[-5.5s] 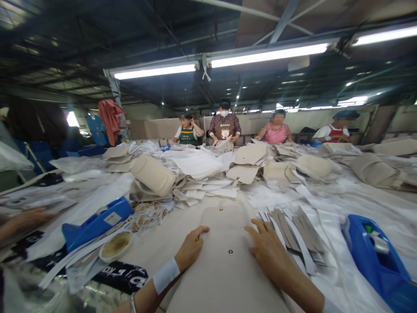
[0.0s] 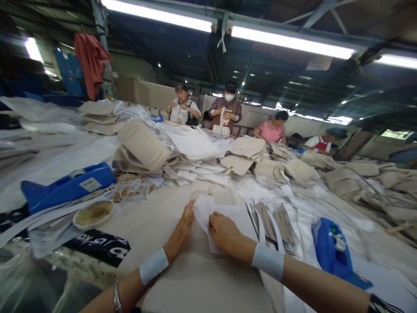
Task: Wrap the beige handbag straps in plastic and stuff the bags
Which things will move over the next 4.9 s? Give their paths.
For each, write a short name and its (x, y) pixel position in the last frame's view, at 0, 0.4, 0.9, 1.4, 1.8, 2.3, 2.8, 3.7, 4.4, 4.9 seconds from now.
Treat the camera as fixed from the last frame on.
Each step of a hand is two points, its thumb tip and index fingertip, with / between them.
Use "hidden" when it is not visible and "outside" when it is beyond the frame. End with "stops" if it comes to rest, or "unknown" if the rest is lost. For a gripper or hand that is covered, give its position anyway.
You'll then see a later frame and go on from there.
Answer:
beige handbag with gold clasp: (208, 265) (205, 264) (206, 265) (206, 264) (206, 262) (204, 262) (205, 260) (210, 252) (208, 249) (209, 248)
white wrapping sheet: (225, 222) (222, 225) (216, 230) (215, 229) (216, 230) (214, 232) (216, 233) (217, 233) (215, 234) (216, 238)
right hand: (214, 226)/(209, 227) (211, 228)/(207, 228) (203, 232)/(202, 217) (201, 231)/(202, 215) (201, 232)/(202, 215) (200, 232)/(202, 215) (213, 226)/(211, 214) (219, 233)/(224, 221) stops

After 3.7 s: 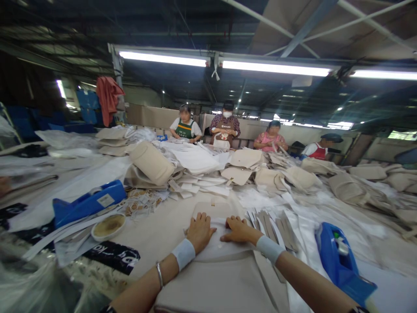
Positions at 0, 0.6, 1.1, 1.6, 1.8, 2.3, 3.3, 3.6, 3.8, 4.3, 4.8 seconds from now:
beige handbag with gold clasp: (214, 261) (212, 257) (213, 256) (211, 263) (212, 263) (213, 266) (215, 264) (215, 268) (215, 269) (216, 273) (216, 274)
left hand: (214, 228)/(210, 222) (214, 226)/(210, 221) (213, 225)/(210, 222) (210, 222)/(209, 223) (209, 221)/(208, 223) (204, 222)/(202, 219) (210, 230)/(216, 233) (206, 237)/(218, 238) (205, 239)/(221, 236) (212, 241)/(223, 238) (213, 242)/(221, 238)
right hand: (222, 241)/(227, 229) (222, 240)/(226, 228) (223, 238)/(226, 227) (223, 236)/(228, 228) (223, 235)/(228, 228) (223, 236)/(228, 228) (229, 239)/(217, 238) (228, 245)/(218, 247) stops

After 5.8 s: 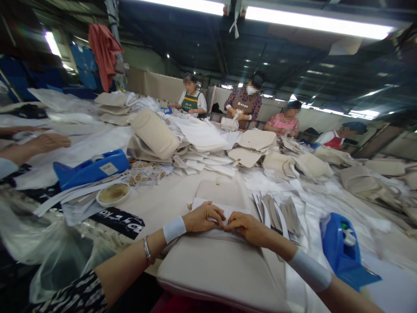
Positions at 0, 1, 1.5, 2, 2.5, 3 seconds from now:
white wrapping sheet: (222, 222) (227, 220) (232, 230) (224, 199) stops
left hand: (219, 226)/(225, 230) (219, 228)/(226, 231) (217, 228)/(231, 235) (214, 236)/(235, 241) (210, 237)/(234, 239) (208, 239)/(232, 242)
right hand: (235, 228)/(222, 233) (220, 178)/(223, 176) (217, 201)/(217, 200) (224, 215)/(226, 214) (232, 221)/(228, 219) (231, 225)/(230, 228)

